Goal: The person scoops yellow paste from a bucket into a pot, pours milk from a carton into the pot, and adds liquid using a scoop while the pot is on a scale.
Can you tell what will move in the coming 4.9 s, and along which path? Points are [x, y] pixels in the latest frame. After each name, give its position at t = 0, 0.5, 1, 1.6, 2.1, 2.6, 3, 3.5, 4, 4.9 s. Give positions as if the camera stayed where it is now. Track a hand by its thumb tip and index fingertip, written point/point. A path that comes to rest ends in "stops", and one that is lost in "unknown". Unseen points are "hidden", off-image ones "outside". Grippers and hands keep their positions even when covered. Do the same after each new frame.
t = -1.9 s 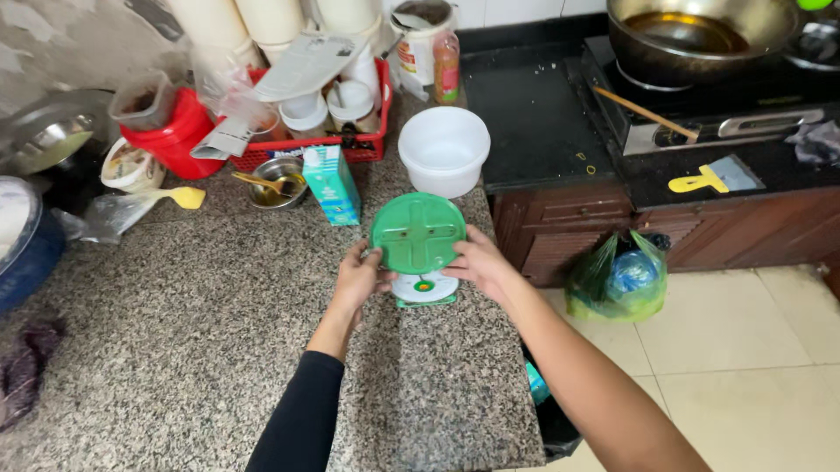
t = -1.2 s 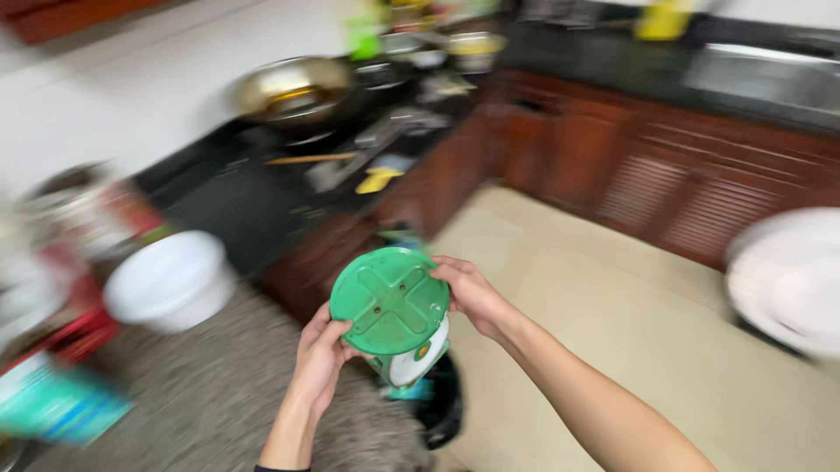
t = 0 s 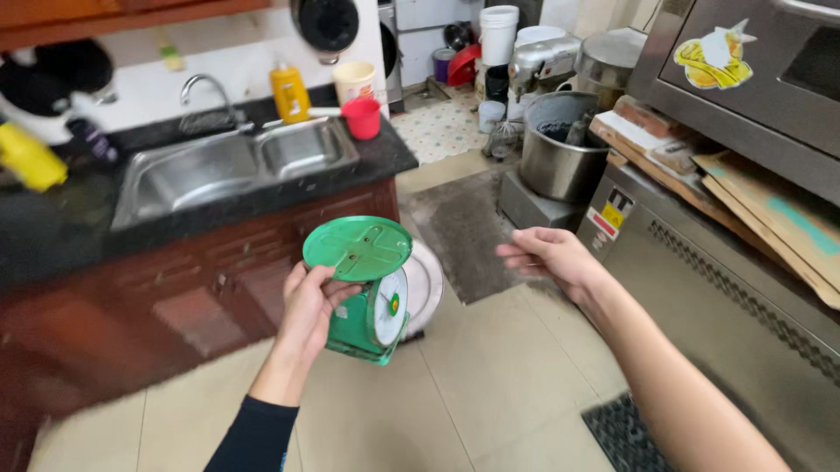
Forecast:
green kitchen scale: [364, 288] [384, 161] [376, 124] [336, 135] stops
left hand: [329, 267]/[334, 257] [372, 153]/[365, 145] [369, 123]/[360, 115] [329, 135]/[317, 137] [349, 81]/[324, 62] [275, 217]/[258, 212] [13, 223]/[39, 250] outside outside outside
right hand: [519, 234]/[511, 244] [530, 122]/[518, 130] [438, 73]/[429, 82] [358, 87]/[353, 97] [310, 92]/[308, 105] [212, 169]/[207, 190] [60, 160]/[49, 179] outside outside outside

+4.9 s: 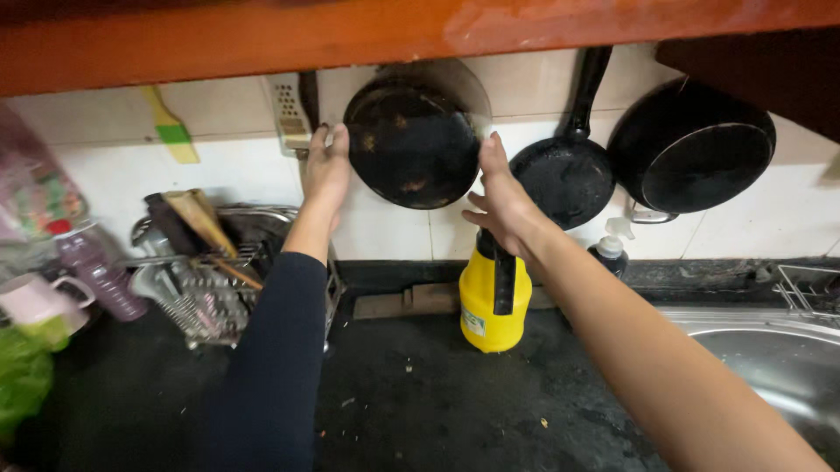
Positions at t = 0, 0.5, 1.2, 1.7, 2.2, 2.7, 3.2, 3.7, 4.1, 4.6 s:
two-handled metal pot with blackened base: [417, 135] [418, 157] [480, 360] outside [655, 444] outside hidden hidden hidden outside
left hand: [340, 129]/[327, 126] [345, 135]/[363, 131] [372, 400]/[368, 343] [683, 451]/[629, 392] [750, 424]/[719, 379] [694, 419]/[651, 402] outside unknown
right hand: [488, 141]/[494, 136] [503, 140]/[486, 139] [614, 451]/[586, 399] outside outside outside unknown

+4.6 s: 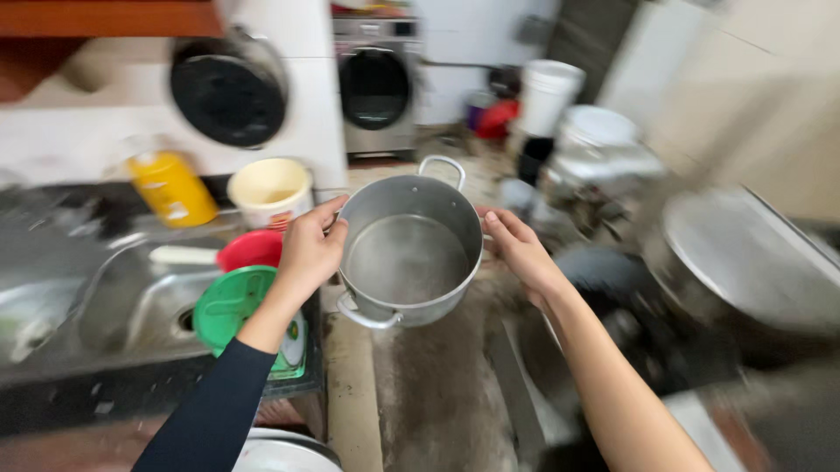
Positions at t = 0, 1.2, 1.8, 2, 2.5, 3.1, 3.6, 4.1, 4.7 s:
two-handled metal pot with blackened base: [409, 249] [264, 138] [240, 177] [242, 181] [229, 180] [229, 180] [229, 180] hidden hidden
round white bucket lid: [601, 126] [601, 126] [601, 126] [601, 126] [601, 126] [601, 126] [601, 126] [601, 126] [754, 124]
left hand: [343, 223]/[344, 198] [252, 191]/[200, 222] [226, 244]/[169, 271] [224, 246]/[170, 276] [277, 228]/[249, 277] [382, 233]/[365, 258] [649, 192]/[670, 197] [817, 100]/outside [705, 156]/[718, 156]
right hand: [492, 216]/[473, 214] [280, 132]/[252, 126] [252, 160]/[230, 158] [250, 161]/[230, 164] [264, 179]/[249, 187] [331, 206]/[328, 209] [650, 199]/[687, 222] outside [822, 147]/[808, 156]

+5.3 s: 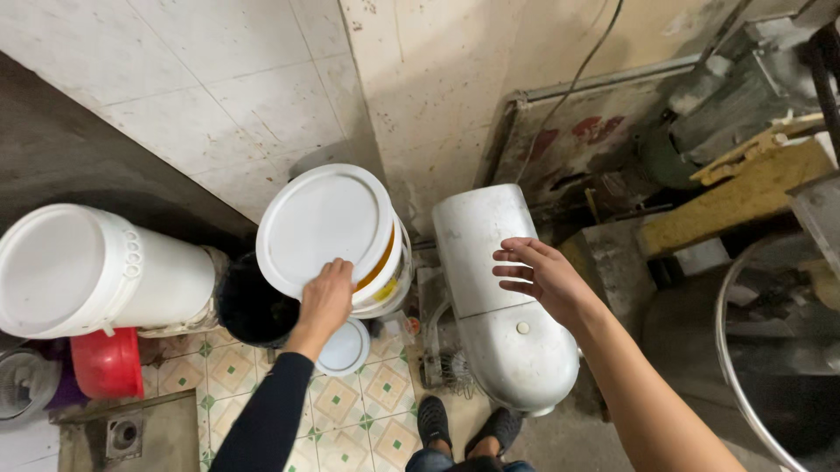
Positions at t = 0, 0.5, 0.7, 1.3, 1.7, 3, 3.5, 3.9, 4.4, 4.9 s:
round white bucket lid: [324, 231] [450, 246] [461, 259] [536, 264] stops
metal spoon with red handle: hidden [312, 251] [312, 251] [347, 261] [361, 265] [391, 307] [523, 437] hidden hidden hidden
left hand: [351, 283]/[348, 274] [427, 321]/[437, 314] [432, 323]/[442, 320] [374, 278]/[373, 259] [359, 280]/[359, 284] [379, 317]/[387, 329] [443, 323]/[452, 341] outside outside unknown
right hand: [512, 240]/[502, 244] [578, 250]/[566, 253] [581, 257]/[567, 258] [512, 243]/[496, 246] [506, 247]/[489, 252] [553, 279]/[534, 280] [731, 419]/[691, 394] outside outside outside

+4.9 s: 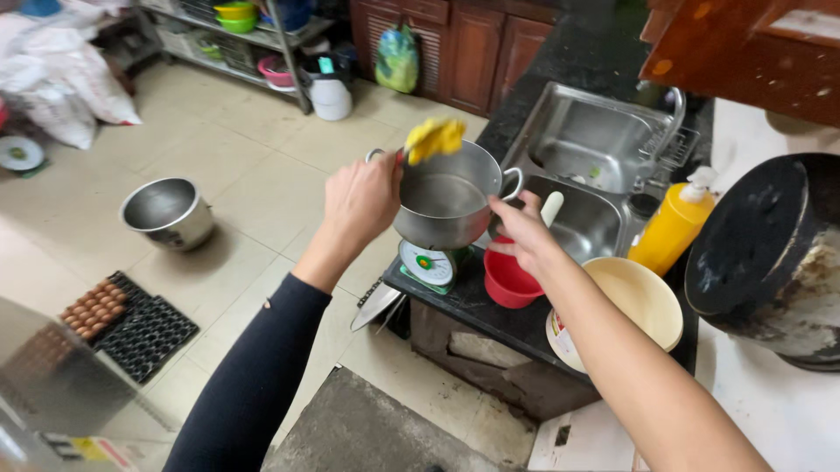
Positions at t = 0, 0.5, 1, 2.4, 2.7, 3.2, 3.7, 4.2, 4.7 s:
metal spoon with red handle: [413, 148] [435, 169] [399, 147] hidden hidden outside outside outside outside
left hand: [398, 167]/[391, 173] [411, 189]/[414, 176] [388, 164]/[392, 173] unknown
right hand: [491, 200]/[517, 192] [486, 204]/[512, 188] [491, 195]/[521, 188] outside outside outside outside outside outside

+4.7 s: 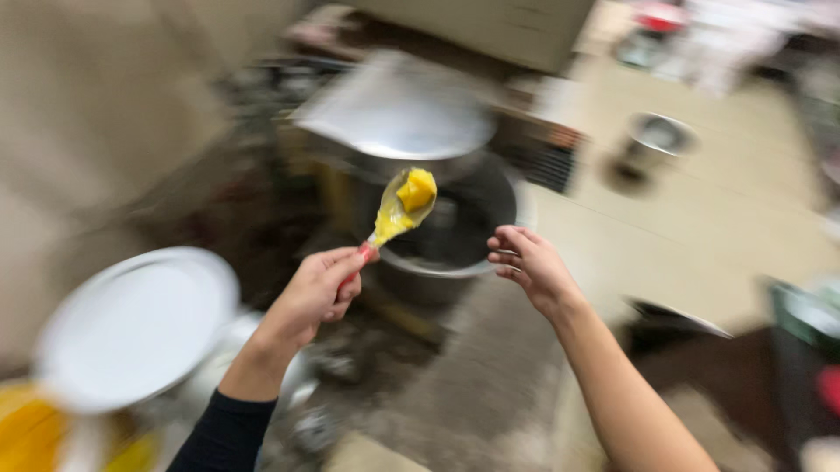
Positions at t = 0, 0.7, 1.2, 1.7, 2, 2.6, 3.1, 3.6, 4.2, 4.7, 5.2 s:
metal spoon with red handle: [385, 229] [819, 154] outside outside outside outside outside [596, 35] [210, 81] [169, 224] [239, 254]
left hand: [361, 255]/[377, 263] [771, 160]/[771, 167] outside outside outside outside [826, 143]/[823, 163] [567, 46]/[572, 63] [210, 113]/[223, 118] [172, 243]/[168, 241] [233, 263]/[236, 266]
right hand: [507, 232]/[499, 236] outside outside outside outside outside outside [656, 111]/[645, 116] [337, 61]/[334, 69] [267, 121]/[268, 129] [269, 130]/[273, 141]

